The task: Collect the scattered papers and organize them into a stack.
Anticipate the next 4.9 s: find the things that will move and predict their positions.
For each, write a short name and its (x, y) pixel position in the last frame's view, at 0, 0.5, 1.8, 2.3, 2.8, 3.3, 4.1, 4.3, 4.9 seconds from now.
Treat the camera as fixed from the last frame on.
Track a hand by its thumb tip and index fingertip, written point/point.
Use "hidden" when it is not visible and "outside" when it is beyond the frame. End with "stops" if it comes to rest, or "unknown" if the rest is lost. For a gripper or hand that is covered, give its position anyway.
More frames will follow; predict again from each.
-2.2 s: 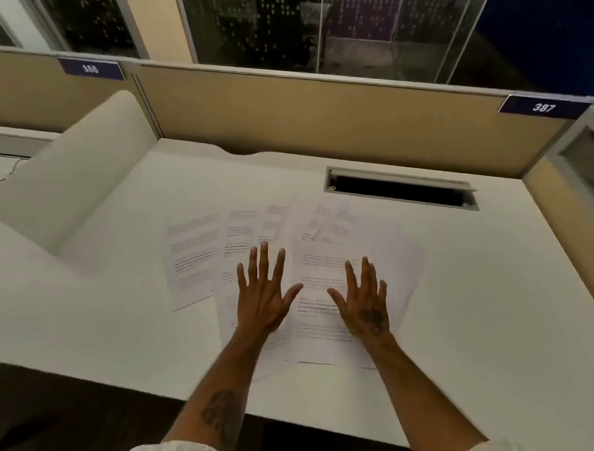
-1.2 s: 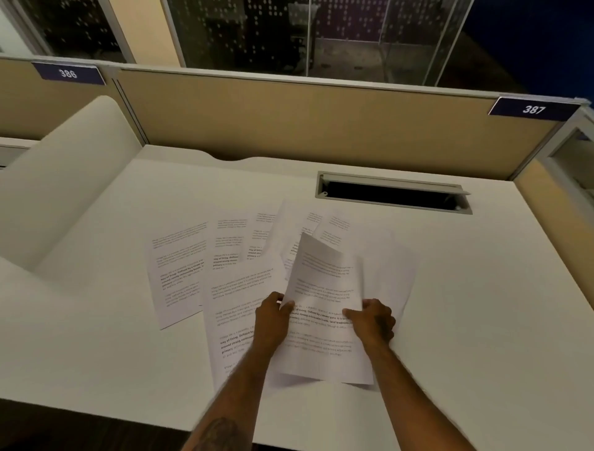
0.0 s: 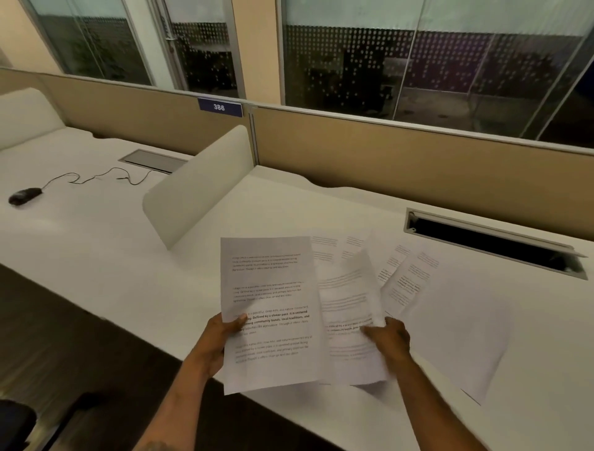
stack of printed papers: (272, 312) (283, 297) (360, 279) (353, 281) (348, 276) (342, 255) (339, 243) (327, 242) (327, 247)
printed paper sheet: (349, 321) (359, 275) hidden hidden hidden hidden hidden hidden hidden
printed paper sheet: (459, 330) (459, 330) (474, 323) (467, 351) (448, 358) (438, 309) (451, 254) (392, 256) hidden
printed paper sheet: hidden hidden hidden hidden hidden hidden (423, 289) (423, 289) (410, 272)
left hand: (249, 320)/(254, 312) (275, 299)/(278, 293) (338, 283)/(334, 274) (332, 285)/(329, 274) (323, 278)/(324, 270) (321, 257)/(320, 251) (318, 245)/(317, 241) (319, 244)/(320, 241) (306, 248)/(306, 245)
right hand: (362, 331)/(370, 327) (381, 291)/(383, 281) (515, 338)/(526, 339) (429, 352)/(432, 354) (471, 359)/(508, 374) (450, 302)/(469, 318) (472, 247)/(472, 239) (415, 242)/(414, 242) (410, 276)/(430, 286)

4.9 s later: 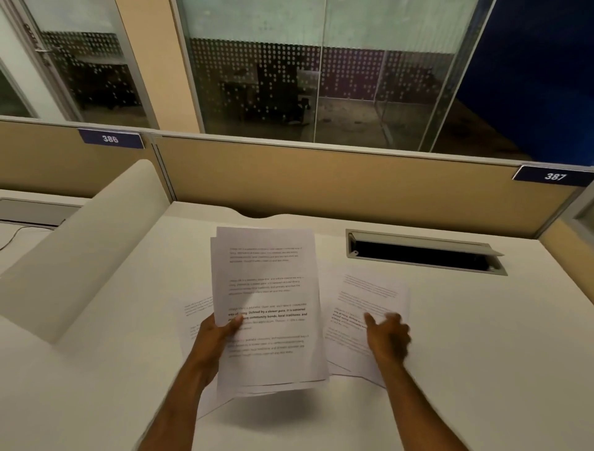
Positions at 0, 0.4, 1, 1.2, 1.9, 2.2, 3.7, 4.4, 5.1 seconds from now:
stack of printed papers: (269, 310) (262, 307) (279, 306) (277, 310) (237, 316) (246, 320) (202, 313) (191, 314) (162, 334)
printed paper sheet: (365, 321) (364, 317) (293, 300) hidden hidden hidden hidden hidden hidden
printed paper sheet: hidden hidden (373, 322) (373, 322) (367, 317) (384, 283) (316, 324) (263, 287) hidden
printed paper sheet: hidden hidden hidden hidden hidden hidden hidden (291, 376) (284, 325)
left hand: (243, 317)/(243, 308) (237, 316)/(237, 308) (245, 308)/(249, 306) (231, 298)/(250, 305) (210, 332)/(210, 323) (216, 337)/(218, 327) (168, 329)/(173, 321) (182, 321)/(185, 313) (130, 359)/(132, 348)
right hand: (364, 317)/(385, 322) (388, 325)/(403, 326) (323, 300)/(329, 306) (304, 303)/(314, 300) (383, 328)/(395, 325) (389, 302)/(395, 291) (328, 334)/(358, 326) (295, 283)/(298, 273) (297, 321)/(324, 316)

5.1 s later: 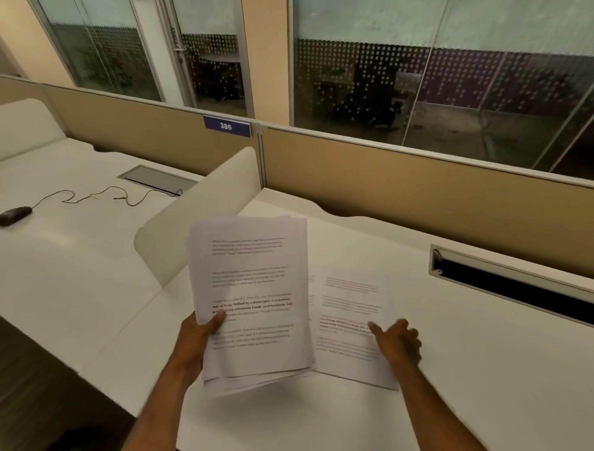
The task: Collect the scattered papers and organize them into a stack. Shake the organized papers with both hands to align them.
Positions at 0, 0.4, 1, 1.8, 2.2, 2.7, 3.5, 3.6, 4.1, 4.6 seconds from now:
stack of printed papers: (251, 301) (223, 301) (208, 304) (268, 301) (366, 341) (420, 341) (433, 366) (434, 361) (434, 319) (448, 355)
printed paper sheet: (290, 308) (290, 308) (286, 321) (336, 295) hidden hidden hidden hidden hidden hidden
left hand: (226, 315)/(227, 306) (196, 315)/(199, 306) (182, 319)/(187, 310) (252, 308)/(252, 300) (327, 326)/(338, 330) (391, 350)/(383, 342) (408, 374)/(402, 358) (407, 367)/(402, 361) (406, 348)/(389, 318) (391, 337)/(380, 334)
right hand: (369, 325)/(397, 328) (366, 320)/(377, 322) (312, 328)/(336, 313) (380, 300)/(376, 291) (395, 352)/(413, 327) (460, 351)/(450, 337) (457, 375)/(448, 356) (461, 377)/(450, 362) (506, 358)/(500, 334) (511, 369)/(497, 349)

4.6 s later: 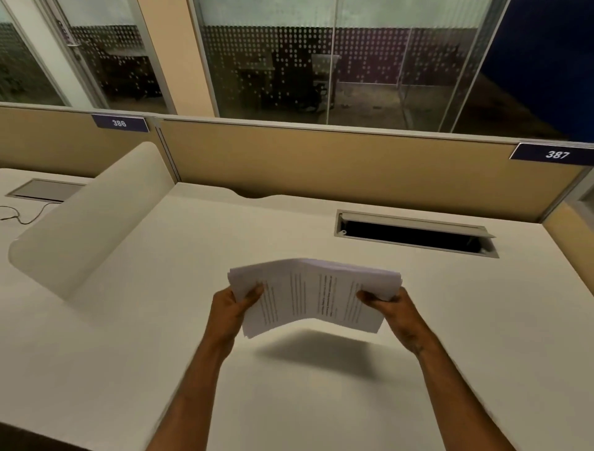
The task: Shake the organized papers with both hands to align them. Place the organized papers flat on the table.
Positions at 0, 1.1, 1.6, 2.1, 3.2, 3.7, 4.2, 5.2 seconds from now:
stack of printed papers: (314, 295) (321, 251) (314, 290) (308, 304) (302, 297) (303, 320) (316, 245) (296, 289)
left hand: (262, 291)/(262, 291) (286, 294)/(281, 286) (289, 290)/(290, 280) (288, 316)/(287, 304) (254, 284)/(259, 283) (265, 328)/(264, 312) (282, 284)/(276, 266) (260, 313)/(267, 308)
right hand: (358, 294)/(356, 281) (351, 261)/(352, 246) (341, 284)/(336, 274) (332, 313)/(326, 305) (348, 290)/(345, 282) (342, 321)/(341, 312) (329, 273)/(328, 254) (321, 318)/(317, 316)

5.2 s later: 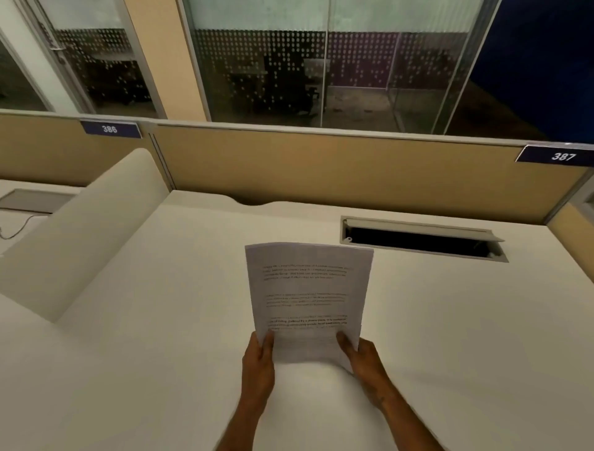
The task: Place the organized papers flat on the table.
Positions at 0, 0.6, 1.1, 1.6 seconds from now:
stack of printed papers: (308, 303) (296, 238) (302, 235) (301, 235)
left hand: (271, 331)/(278, 325) (261, 245)/(265, 251) (273, 238)/(270, 240) (269, 240)/(268, 245)
right hand: (336, 334)/(331, 331) (321, 249)/(319, 254) (334, 251)/(329, 254) (334, 250)/(327, 258)

